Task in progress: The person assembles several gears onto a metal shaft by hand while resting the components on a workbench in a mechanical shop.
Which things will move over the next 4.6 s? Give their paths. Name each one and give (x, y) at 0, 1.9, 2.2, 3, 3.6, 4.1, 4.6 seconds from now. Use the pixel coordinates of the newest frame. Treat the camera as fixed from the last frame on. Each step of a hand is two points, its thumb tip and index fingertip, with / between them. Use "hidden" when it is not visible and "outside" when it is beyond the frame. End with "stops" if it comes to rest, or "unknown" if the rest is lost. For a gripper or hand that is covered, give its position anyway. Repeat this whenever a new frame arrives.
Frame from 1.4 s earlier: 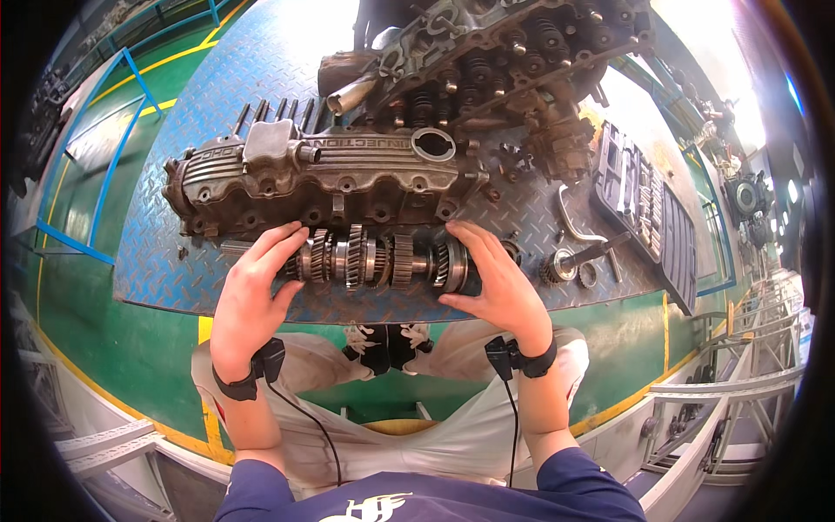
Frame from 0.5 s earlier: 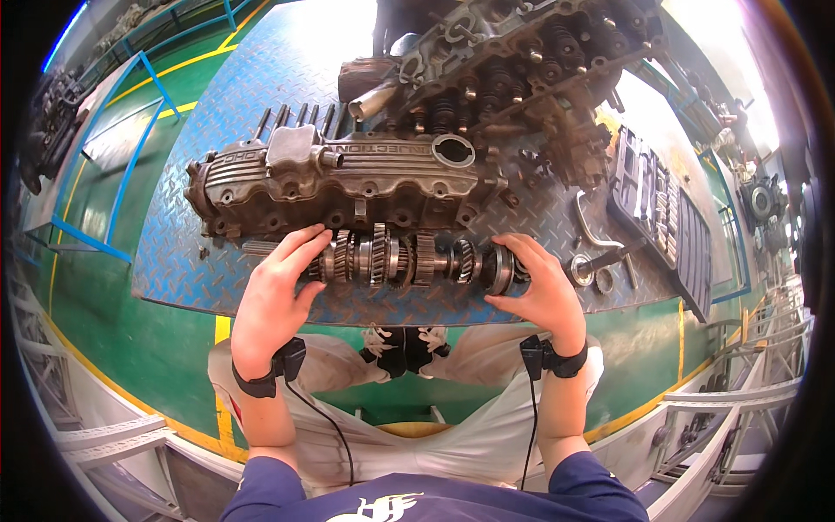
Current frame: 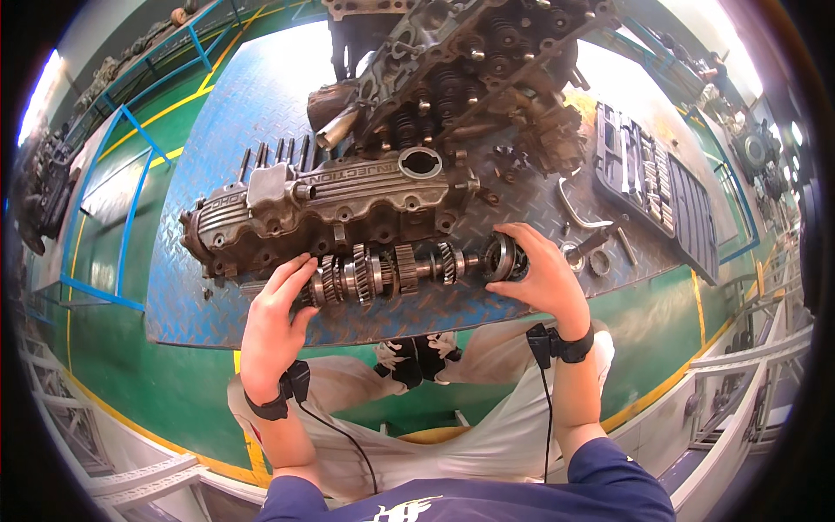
small helical gear: (447, 264) (447, 264) (447, 264) (447, 264) (447, 264) (440, 270) (436, 278)
right hand: (495, 283)/(499, 224) (506, 273)/(514, 225) (506, 275)/(513, 226) (508, 276)/(514, 226) (489, 280)/(497, 216) (439, 291)/(437, 235) (433, 300)/(433, 246)

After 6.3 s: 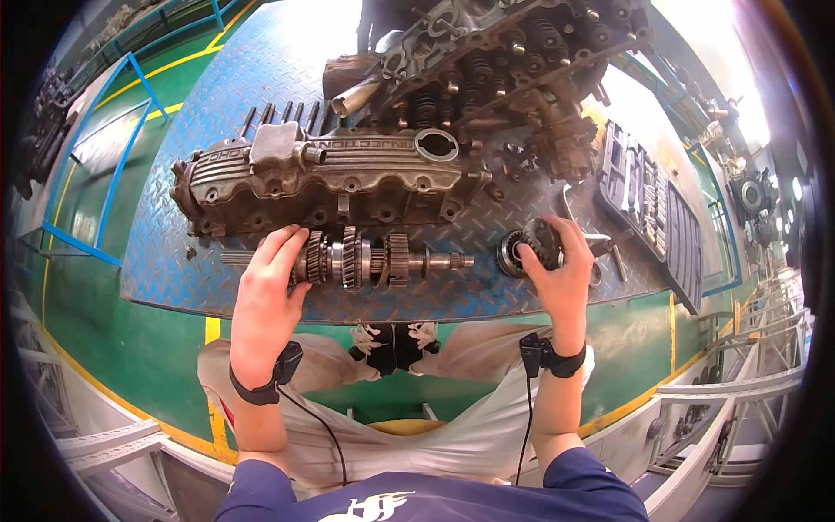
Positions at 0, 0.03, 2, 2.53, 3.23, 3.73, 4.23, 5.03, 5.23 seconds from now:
small helical gear: (541, 245) (541, 245) (534, 246) (540, 239) (533, 246) (526, 247) (517, 251) stops
right hand: (518, 250)/(543, 213) (519, 250)/(542, 214) (523, 260)/(539, 220) (531, 248)/(551, 211) (533, 263)/(539, 216) (523, 267)/(530, 221) (498, 264)/(519, 208) (406, 292)/(407, 222) (403, 290)/(407, 219)

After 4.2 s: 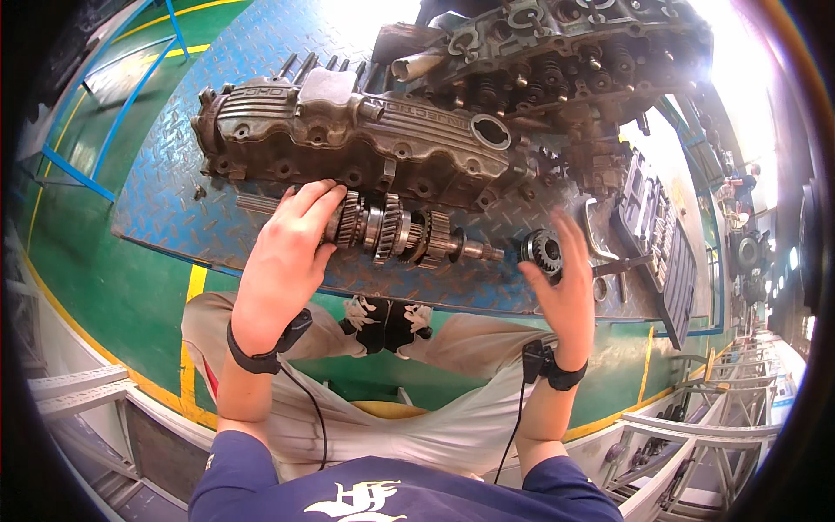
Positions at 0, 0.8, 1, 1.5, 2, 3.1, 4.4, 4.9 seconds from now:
splined steel gear shaft: (380, 228) (378, 227) (381, 230) (355, 231) (362, 227) stops
dark bronze-toned gear: hidden (331, 218) (336, 218) (307, 227) (240, 217) (207, 214) stops
steel helical gear with bright teeth: (348, 219) (348, 219) (348, 219) (342, 230) (352, 227) (349, 233) (243, 230) (249, 229)
left hand: (326, 243)/(344, 184) (326, 244)/(344, 186) (321, 246)/(338, 182) (306, 247)/(328, 189) (246, 241)/(241, 181) (348, 265)/(353, 192) (256, 250)/(257, 196) (265, 252)/(266, 192)
right hand: (520, 261)/(551, 211) (427, 272)/(442, 202) (424, 270)/(444, 199) (368, 268)/(360, 199) (361, 252)/(361, 184) (381, 250)/(370, 196) (383, 250)/(371, 208) (385, 249)/(374, 218)

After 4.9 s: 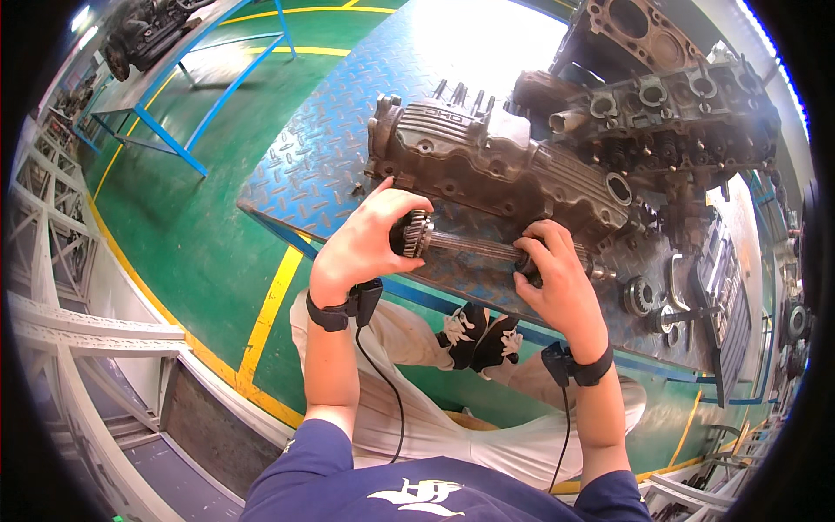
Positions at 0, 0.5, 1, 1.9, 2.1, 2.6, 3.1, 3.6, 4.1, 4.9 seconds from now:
steel helical gear with bright teeth: (414, 234) (375, 219) (347, 195) (346, 196) (344, 198) (338, 198) (338, 197) (352, 198) stops
large helical gear: (527, 258) (533, 256) (533, 260) (528, 263) hidden hidden hidden (529, 261) (545, 258) (544, 264)
left hand: (415, 257)/(431, 204) (383, 245)/(383, 187) (364, 219)/(354, 154) (354, 218)/(354, 157) (350, 220)/(355, 158) (347, 222)/(346, 167) (349, 225)/(351, 167) (362, 215)/(353, 143) (514, 292)/(541, 230) (524, 282)/(555, 230)
right hand: (525, 273)/(524, 245) (531, 270)/(529, 243) (529, 272)/(527, 244) (526, 275)/(528, 249) (526, 274)/(527, 249) (525, 275)/(527, 251) (524, 274)/(526, 251) (527, 286)/(527, 231) (554, 289)/(568, 234) (561, 291)/(576, 242)

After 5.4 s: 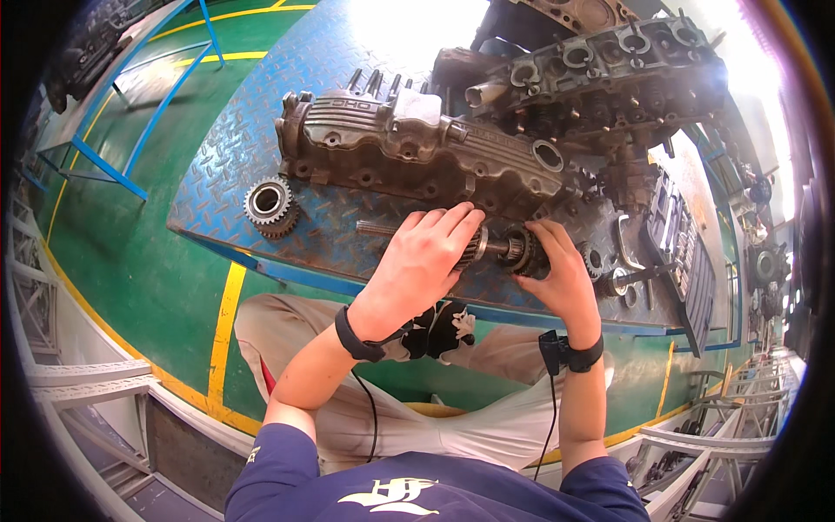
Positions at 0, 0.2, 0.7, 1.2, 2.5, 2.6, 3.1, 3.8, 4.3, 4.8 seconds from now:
splined steel gear shaft: (478, 243) (478, 243) (478, 238) (472, 238) (463, 237) (461, 237) (461, 236) (459, 237) (467, 239) (479, 238)
small shiny bearing: hidden hidden (458, 238) (431, 237) (277, 213) (257, 203) (272, 191) (268, 195) stops
left hand: (454, 264)/(480, 210) (454, 264)/(480, 209) (446, 256)/(471, 199) (427, 248)/(447, 193) (287, 233)/(274, 182) (267, 216)/(258, 170) (287, 207)/(277, 159) (276, 213)/(269, 165) (377, 252)/(371, 185) (465, 273)/(483, 208)
right hand: (520, 274)/(529, 221) (522, 275)/(530, 222) (512, 276)/(520, 215) (474, 272)/(479, 201) (467, 269)/(475, 198) (465, 269)/(474, 197) (465, 266)/(474, 198) (461, 266)/(469, 196) (462, 268)/(471, 197) (499, 255)/(498, 225)

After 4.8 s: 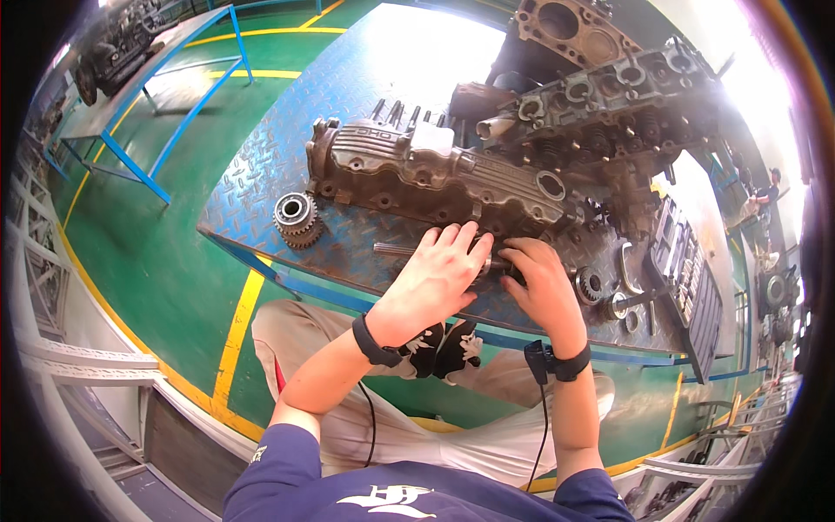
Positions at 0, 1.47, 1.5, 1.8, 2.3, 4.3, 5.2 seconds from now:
large helical gear: (476, 261) (392, 260) (387, 259) (348, 256) (260, 225) (273, 201) (266, 156)
left hand: (471, 292)/(489, 233) (392, 281)/(410, 233) (386, 280)/(403, 231) (351, 277)/(364, 225) (272, 252)/(265, 190) (271, 230)/(292, 172) (286, 178)/(272, 126)

